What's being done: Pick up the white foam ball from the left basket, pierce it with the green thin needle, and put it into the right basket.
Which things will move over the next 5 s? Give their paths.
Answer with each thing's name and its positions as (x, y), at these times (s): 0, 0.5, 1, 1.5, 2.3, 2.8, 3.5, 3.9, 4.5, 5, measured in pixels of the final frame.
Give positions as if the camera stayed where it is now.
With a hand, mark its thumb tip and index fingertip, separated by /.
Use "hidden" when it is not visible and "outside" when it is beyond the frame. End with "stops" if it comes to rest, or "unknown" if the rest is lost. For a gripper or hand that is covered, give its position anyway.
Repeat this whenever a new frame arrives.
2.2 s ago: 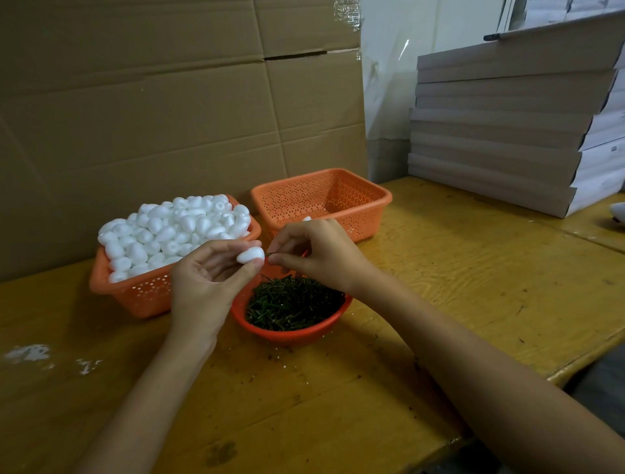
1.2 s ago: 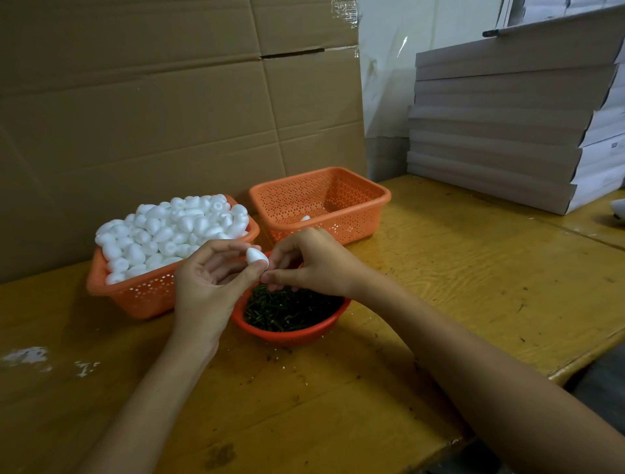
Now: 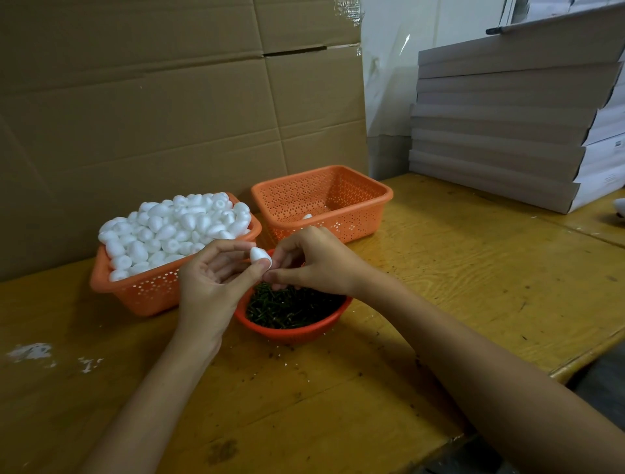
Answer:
thin green needle: hidden hidden hidden hidden hidden hidden hidden (267, 258) (292, 229) (313, 207)
left hand: (268, 261)/(255, 244) (268, 257)/(255, 243) (265, 258)/(257, 238) (267, 260)/(256, 239) (261, 262)/(256, 244) (263, 260)/(257, 241) (263, 265)/(254, 241) (259, 258)/(247, 243) (265, 260)/(251, 239) (261, 257)/(247, 231)
right hand: (267, 276)/(275, 277) (266, 273)/(274, 274) (268, 269)/(276, 272) (266, 270)/(275, 272) (268, 270)/(275, 270) (269, 265)/(274, 266) (270, 268)/(277, 269) (269, 260)/(275, 263) stops

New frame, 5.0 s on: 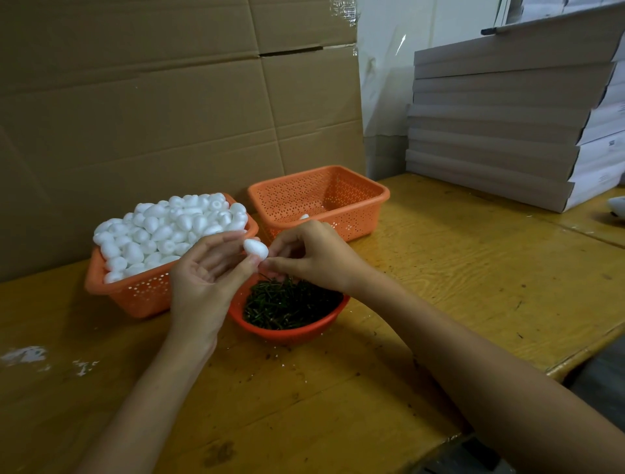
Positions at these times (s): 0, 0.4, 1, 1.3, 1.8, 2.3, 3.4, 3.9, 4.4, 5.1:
white foam ball: (256, 248) (316, 178) (332, 194) (335, 199) (336, 195) (338, 200) hidden hidden hidden hidden
thin green needle: (310, 207) (325, 191) (343, 201) (346, 205) (347, 200) (349, 201) hidden hidden hidden hidden
left hand: (258, 258)/(244, 232) (195, 244)/(190, 228) (180, 264)/(167, 265) (183, 262)/(171, 274) (184, 261)/(160, 275) (185, 260)/(157, 279) (172, 251)/(153, 264) (169, 253)/(162, 269) (169, 251)/(165, 273) (170, 251)/(160, 249)
right hand: (267, 263)/(271, 265) (320, 193)/(322, 191) (346, 201)/(343, 203) (351, 205)/(349, 210) (352, 202)/(347, 201) (351, 200)/(350, 198) (362, 196)/(360, 175) (356, 189)/(357, 175) stops

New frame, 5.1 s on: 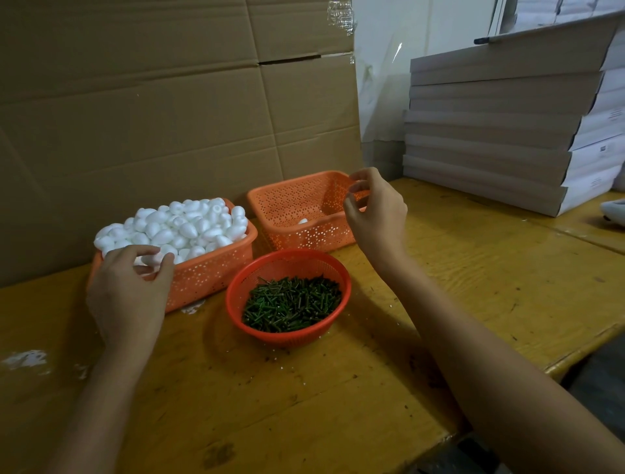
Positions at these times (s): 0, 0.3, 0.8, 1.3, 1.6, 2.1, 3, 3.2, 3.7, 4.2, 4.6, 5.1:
white foam ball: (153, 257) (141, 249) (213, 256) (240, 268) (237, 265) (228, 253) (231, 258) stops
left hand: (170, 256)/(161, 253) (154, 257)/(141, 246) (209, 264)/(209, 246) (252, 282)/(247, 257) (249, 276)/(241, 251) (239, 266)/(236, 238) (236, 264)/(233, 247) (234, 261)/(229, 243) (232, 262)/(227, 242) (234, 263)/(231, 244) stops
right hand: (349, 194)/(353, 182) (346, 194)/(350, 181) (274, 276)/(271, 272) (275, 273)/(271, 269) (273, 274)/(272, 271) (276, 285)/(274, 284) (276, 290)/(273, 288) stops

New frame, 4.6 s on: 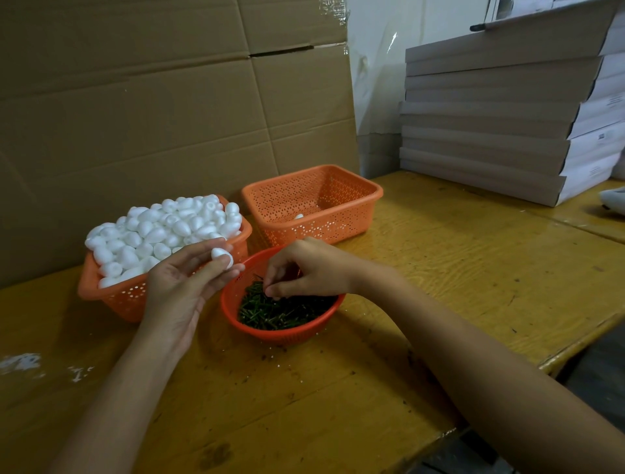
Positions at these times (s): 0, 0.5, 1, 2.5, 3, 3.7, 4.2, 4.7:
white foam ball: (222, 257) (222, 257) (221, 257) (208, 257) (210, 258) (216, 253) (230, 250) (232, 256)
left hand: (228, 260)/(225, 242) (228, 259)/(227, 240) (232, 263)/(228, 240) (214, 260)/(219, 244) (215, 262)/(222, 242) (230, 255)/(237, 233) (234, 253)/(231, 228) (235, 259)/(237, 244)
right hand: (271, 288)/(268, 286) (272, 287)/(269, 286) (272, 288)/(269, 286) (270, 288)/(268, 287) (269, 289)/(268, 287) (271, 288)/(268, 287) (281, 305)/(269, 293) (275, 298)/(269, 294)

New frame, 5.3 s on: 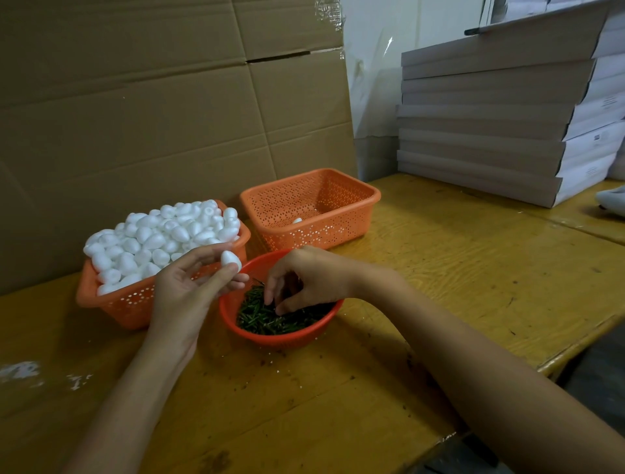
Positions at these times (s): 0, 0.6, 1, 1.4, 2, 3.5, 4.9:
thin green needle: hidden hidden hidden hidden hidden (282, 286) (265, 257)
right hand: (280, 308)/(268, 298) (288, 301)/(275, 301) (293, 299)/(272, 300) (293, 299)/(272, 300) (292, 269)/(271, 259) (289, 285)/(283, 280) (277, 257)/(272, 250)

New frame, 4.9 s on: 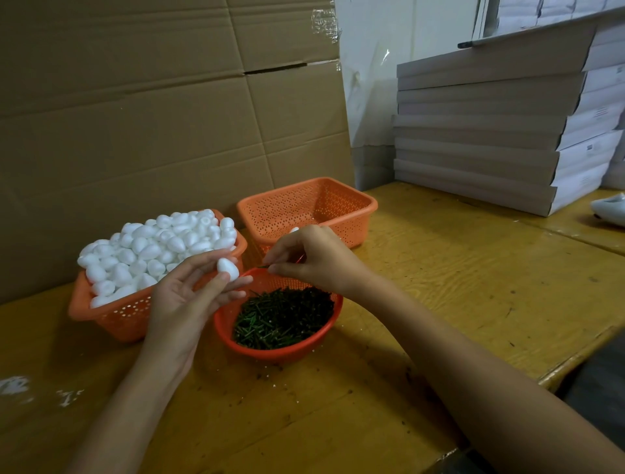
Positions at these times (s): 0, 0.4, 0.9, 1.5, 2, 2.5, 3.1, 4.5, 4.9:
white foam ball: (228, 269) (230, 268) (232, 270) (240, 276) (242, 276) (242, 275) (240, 274) (245, 279) (246, 278)
thin green needle: (262, 268) (256, 269) (253, 277) (255, 284) hidden hidden hidden hidden hidden
left hand: (230, 273)/(230, 253) (232, 272)/(226, 254) (238, 275)/(228, 260) (246, 283)/(236, 267) (246, 283)/(238, 263) (244, 282)/(238, 261) (242, 282)/(236, 261) (258, 283)/(250, 267) (255, 280)/(253, 257)
right hand: (273, 268)/(269, 260) (269, 274)/(269, 264) (267, 283)/(268, 270) (262, 285)/(265, 269) (260, 282)/(261, 265) (260, 281)/(264, 261) (258, 284)/(265, 267) (262, 293)/(264, 296) (260, 293)/(264, 297)

